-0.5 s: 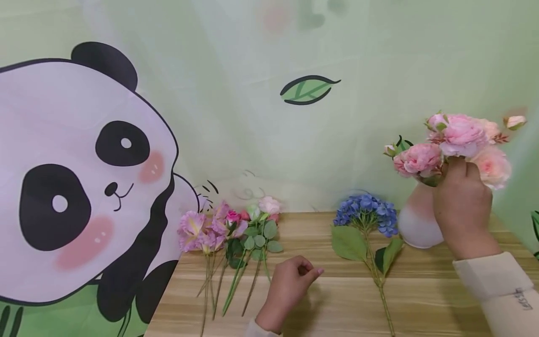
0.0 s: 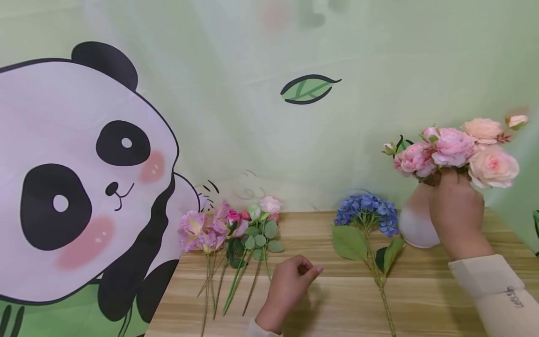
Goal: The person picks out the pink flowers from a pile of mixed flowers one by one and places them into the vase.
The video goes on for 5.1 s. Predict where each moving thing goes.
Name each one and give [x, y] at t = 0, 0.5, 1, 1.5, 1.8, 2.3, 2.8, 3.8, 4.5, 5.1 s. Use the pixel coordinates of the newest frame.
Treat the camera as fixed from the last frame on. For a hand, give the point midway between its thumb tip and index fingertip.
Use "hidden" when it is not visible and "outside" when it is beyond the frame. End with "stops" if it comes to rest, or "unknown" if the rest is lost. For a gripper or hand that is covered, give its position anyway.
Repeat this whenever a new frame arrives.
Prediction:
ruffled pink peony: [452, 148] [452, 162] stops
pale blush rose with leaves: [269, 205] [269, 205] [269, 205] [272, 205] [275, 206] [281, 206] [286, 209] [287, 181] [302, 179] [374, 161]
left hand: [312, 262] [304, 262] [260, 261] [265, 264] [261, 261] [270, 253] [279, 246] [313, 255] [323, 258] [325, 252]
right hand: [425, 177] [422, 189] [395, 218] [370, 247] [368, 249] [367, 250] [367, 251] [319, 235] [318, 238] [368, 214]

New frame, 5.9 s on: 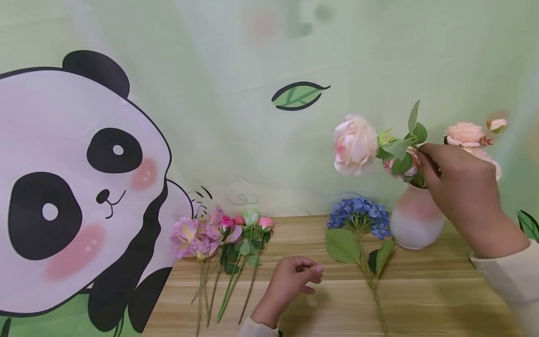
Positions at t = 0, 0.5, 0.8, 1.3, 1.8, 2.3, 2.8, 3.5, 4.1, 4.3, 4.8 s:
pale blush rose with leaves: [355, 145] [356, 168] [361, 174] [387, 187] [416, 205] stops
bright pink rose: [265, 224] [265, 224] [265, 224] [265, 224] [265, 224] [265, 224] [267, 223] [264, 219] [278, 191] [288, 184] [322, 187]
left hand: [315, 260] [314, 260] [311, 260] [310, 260] [298, 257] [242, 265] [247, 279] [251, 278] [273, 268] [282, 267] [308, 274]
right hand: [404, 154] [396, 172] [396, 178] [405, 194] [417, 220] [364, 257] [343, 270] [343, 268] [336, 258] [329, 252] [311, 234]

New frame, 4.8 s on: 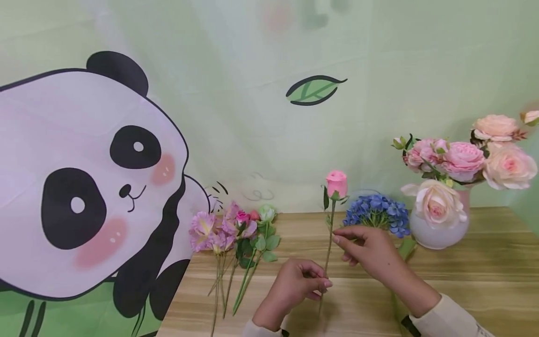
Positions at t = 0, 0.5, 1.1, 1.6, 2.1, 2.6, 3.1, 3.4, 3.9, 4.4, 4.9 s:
bright pink rose: [337, 183] [341, 190] [518, 161] [519, 165] [519, 169] [520, 172] [485, 172] [479, 168] [467, 165] [473, 163] [473, 163]
left hand: [323, 271] [328, 275] [321, 269] [320, 266] [317, 266] [314, 267] [311, 267] [307, 266] [291, 262] [247, 255] [240, 264]
right hand: [325, 231] [326, 234] [436, 223] unknown

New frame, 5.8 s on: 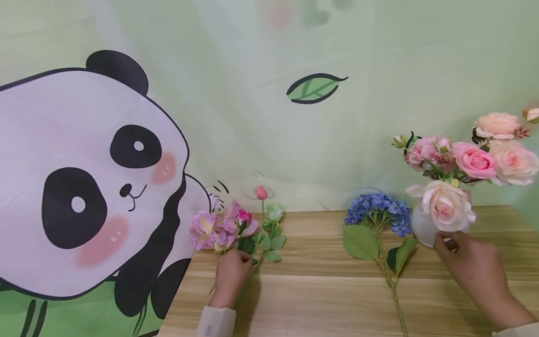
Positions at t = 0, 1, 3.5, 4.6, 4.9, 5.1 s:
coral pink tulip: [261, 193] [329, 190] outside [505, 188] [489, 185] [485, 182]
left hand: [248, 259] [308, 261] [325, 268] [307, 265] [259, 253] [232, 261]
right hand: [422, 233] [340, 238] [503, 146] [460, 183] [454, 184] [453, 178]

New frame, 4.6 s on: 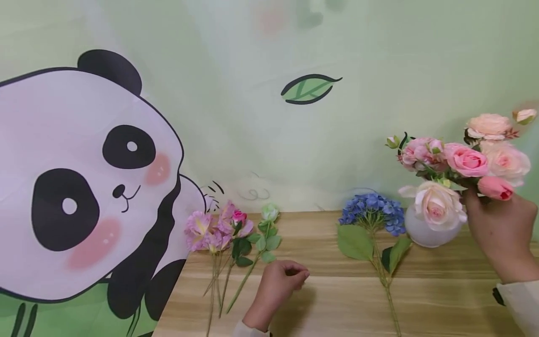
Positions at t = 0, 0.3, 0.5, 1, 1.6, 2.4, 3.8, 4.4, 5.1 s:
coral pink tulip: [495, 188] [473, 185] [467, 181] stops
magenta rose: [239, 217] [239, 217] [239, 217] [239, 216] [240, 217] [260, 194] [337, 199] [341, 204] [343, 204]
left hand: [302, 265] [254, 253] [228, 262] [225, 264] [225, 266] [244, 248] [315, 270] [318, 271] [320, 268]
right hand: [452, 183] [447, 184] [446, 178] [445, 209] [429, 232] [407, 240] [323, 224] [324, 226] [324, 228]

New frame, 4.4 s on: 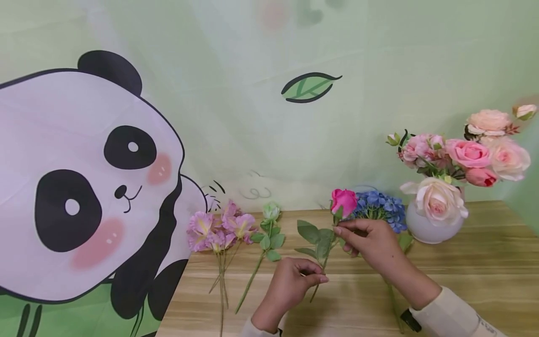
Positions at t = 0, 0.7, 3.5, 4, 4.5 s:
magenta rose: [343, 202] [345, 202] [505, 165] [487, 171] [481, 171]
left hand: [320, 269] [322, 265] [305, 259] stops
right hand: [326, 224] [327, 226] [484, 173] [469, 187] [460, 183]

